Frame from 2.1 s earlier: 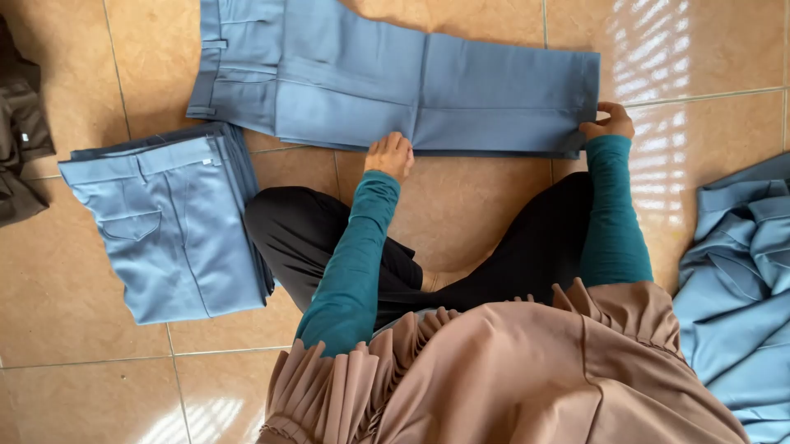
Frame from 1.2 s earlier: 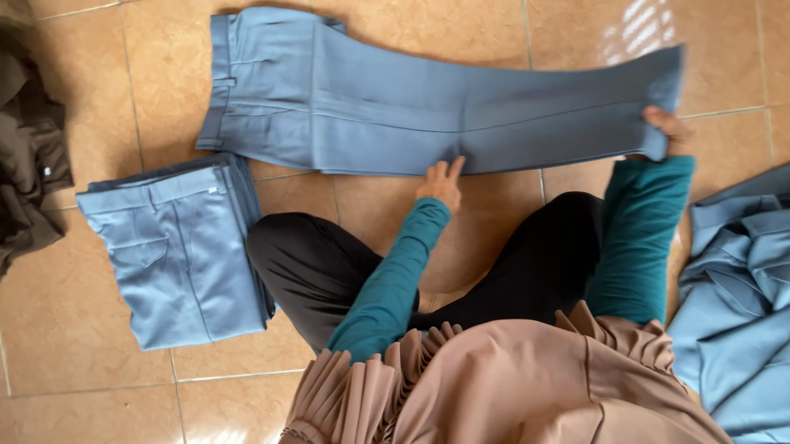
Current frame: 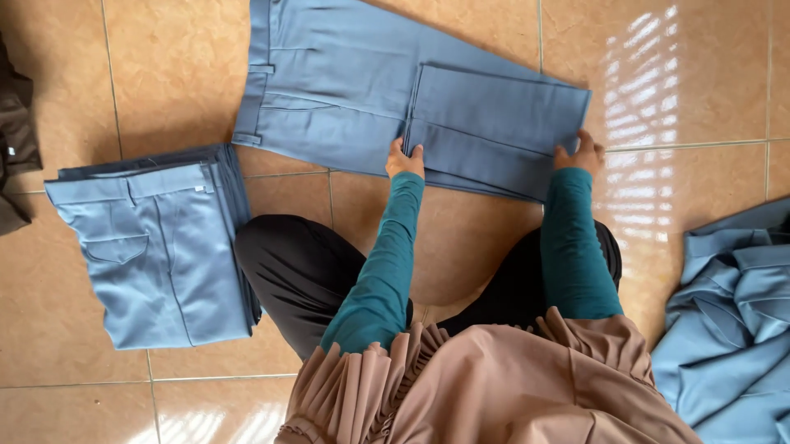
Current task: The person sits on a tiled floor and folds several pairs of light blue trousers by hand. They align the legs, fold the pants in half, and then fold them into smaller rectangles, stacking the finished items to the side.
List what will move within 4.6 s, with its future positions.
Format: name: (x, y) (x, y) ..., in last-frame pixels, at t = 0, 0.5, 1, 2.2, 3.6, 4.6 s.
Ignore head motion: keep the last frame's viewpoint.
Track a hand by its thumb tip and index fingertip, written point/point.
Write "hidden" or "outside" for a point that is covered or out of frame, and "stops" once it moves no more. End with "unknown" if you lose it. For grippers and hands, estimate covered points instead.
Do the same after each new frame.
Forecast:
light blue trousers: (407, 105) (418, 114) (429, 157) (442, 168) (427, 169) (435, 170)
left hand: (418, 145)/(401, 138) (423, 186)/(425, 157) (478, 241)/(464, 230) (380, 217)/(355, 176) (389, 191)/(377, 166) (380, 194)/(344, 174)
right hand: (558, 147)/(580, 131) (572, 159)/(591, 131) (469, 169)/(496, 124) (481, 187)/(478, 161) (492, 110)/(514, 86) (479, 180)/(503, 160)

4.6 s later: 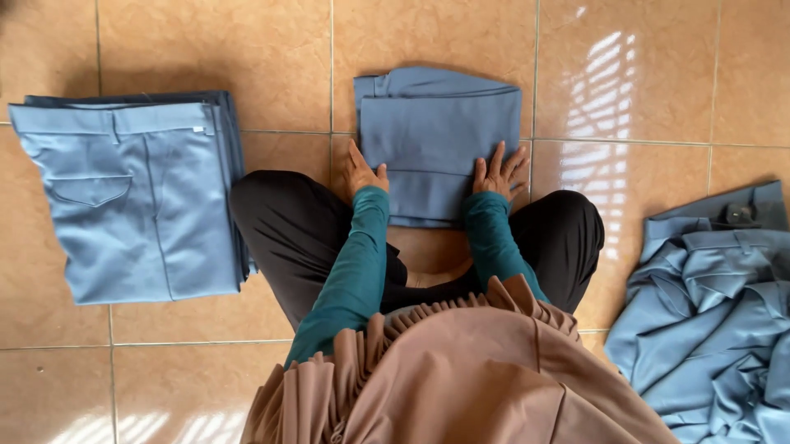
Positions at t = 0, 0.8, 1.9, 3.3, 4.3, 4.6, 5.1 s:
light blue trousers: (438, 146) (373, 152) (418, 139) (175, 149) (141, 200) stops
left hand: (381, 165)/(348, 140) (365, 152)/(338, 148) (371, 142)/(339, 134) (67, 163)/(47, 163) (169, 143)/(139, 132) stops
right hand: (480, 158)/(502, 142) (439, 209)/(429, 188) (466, 165)/(482, 166) (224, 166)/(239, 139) (180, 130)/(182, 94) (173, 132)/(170, 93) unknown

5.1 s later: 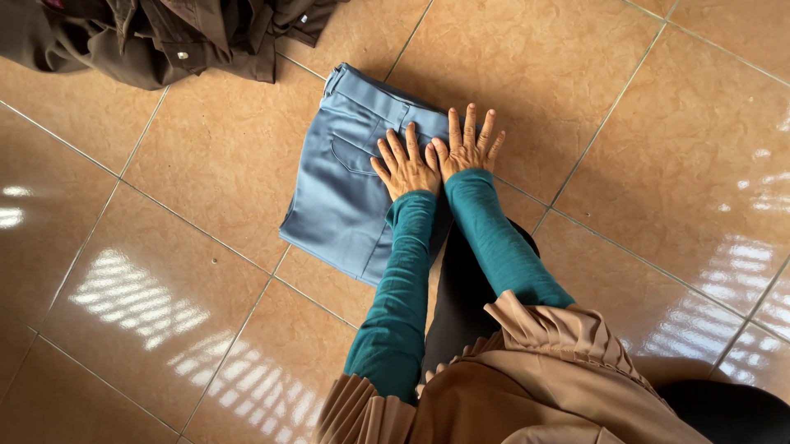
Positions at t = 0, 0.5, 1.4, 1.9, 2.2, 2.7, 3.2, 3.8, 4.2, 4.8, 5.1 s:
left hand: (431, 146)/(409, 126) (431, 147)/(409, 126) (505, 163)/(494, 133) (604, 206)/(605, 173) (650, 233)/(655, 201) outside outside outside (776, 430)/(750, 405) outside outside

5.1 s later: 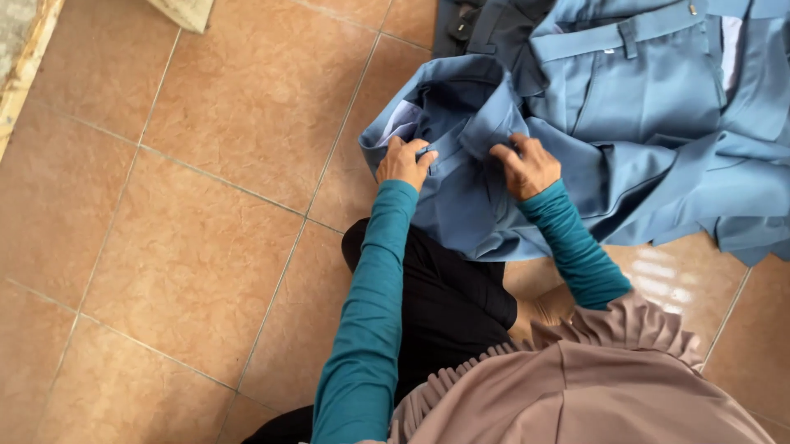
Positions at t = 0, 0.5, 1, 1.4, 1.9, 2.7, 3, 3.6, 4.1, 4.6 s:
light blue trousers: (531, 185) (491, 193) (487, 181) (476, 171) (367, 197) (262, 296) (233, 330) (225, 338) (240, 333) (228, 336)
left hand: (434, 155)/(426, 148) (376, 146)/(366, 152) (301, 194)/(304, 209) (326, 192)/(326, 202) (240, 292)/(249, 302) (225, 428)/(240, 431) (226, 361)/(264, 341) outside/(169, 431) (250, 383)/(222, 402) (286, 345)/(283, 345)
right hand: (506, 154)/(495, 149) (505, 99)/(492, 98) (384, 222)/(382, 198) (407, 206)/(402, 192) (303, 262)/(285, 253) (307, 327)/(291, 329) (285, 347)/(285, 354) (325, 297)/(313, 297) (333, 254)/(319, 255) (315, 204)/(289, 184)

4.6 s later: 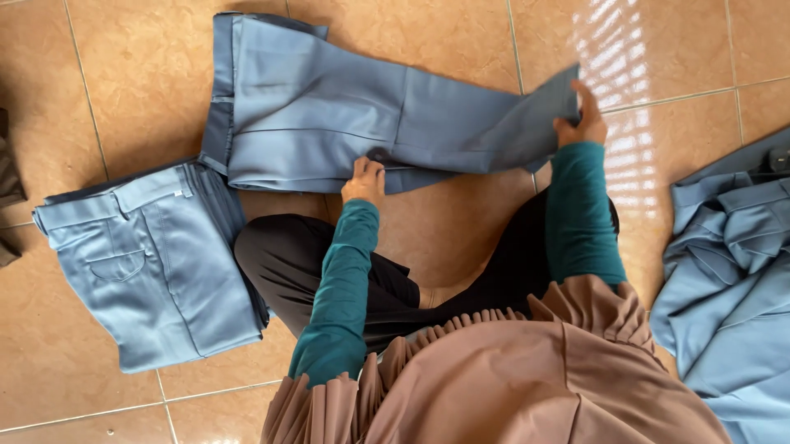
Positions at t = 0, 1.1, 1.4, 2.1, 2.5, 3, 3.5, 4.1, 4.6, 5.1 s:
light blue trousers: (389, 117) (389, 123) (400, 122) (396, 131) (425, 126) (435, 128) (439, 134) (393, 136) (376, 127) (402, 131)
left hand: (385, 174)/(381, 171) (370, 148)/(373, 145) (365, 168)/(367, 165) (394, 170)/(392, 149) (427, 173)/(427, 151) (437, 187)/(436, 192) (446, 202)/(443, 197) (504, 237)/(518, 219) (441, 177)/(446, 164) (422, 163)/(418, 143)
right hand: (560, 120)/(576, 84) (558, 120)/(578, 88) (594, 132)/(609, 95) (546, 133)/(561, 124) (608, 123)/(613, 106) (624, 116)/(631, 93) (644, 116)/(648, 95) (467, 99)/(501, 43) (526, 134)/(548, 120) (565, 151)/(578, 110)

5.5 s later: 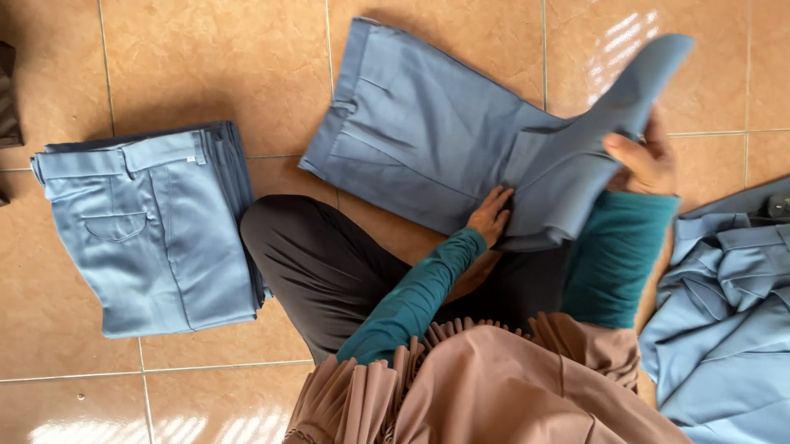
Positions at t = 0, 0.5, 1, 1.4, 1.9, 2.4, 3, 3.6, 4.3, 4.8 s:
light blue trousers: (488, 154) (434, 135) (432, 128) (438, 131) (443, 136) (445, 138) (448, 135) (449, 134) (445, 133) (444, 138)
left hand: (506, 212)/(511, 189) (347, 134)/(340, 144) (348, 123)/(340, 123) (348, 162)/(337, 149) (423, 175)/(424, 148) stops
right hand: (610, 138)/(635, 92) (455, 163)/(461, 144) (467, 182)/(469, 167) (476, 187)/(484, 169) (422, 170)/(425, 146) (487, 151)/(511, 131) (481, 110)/(501, 85) (411, 110)/(415, 78) (448, 171)/(463, 145) (452, 191)/(467, 163)

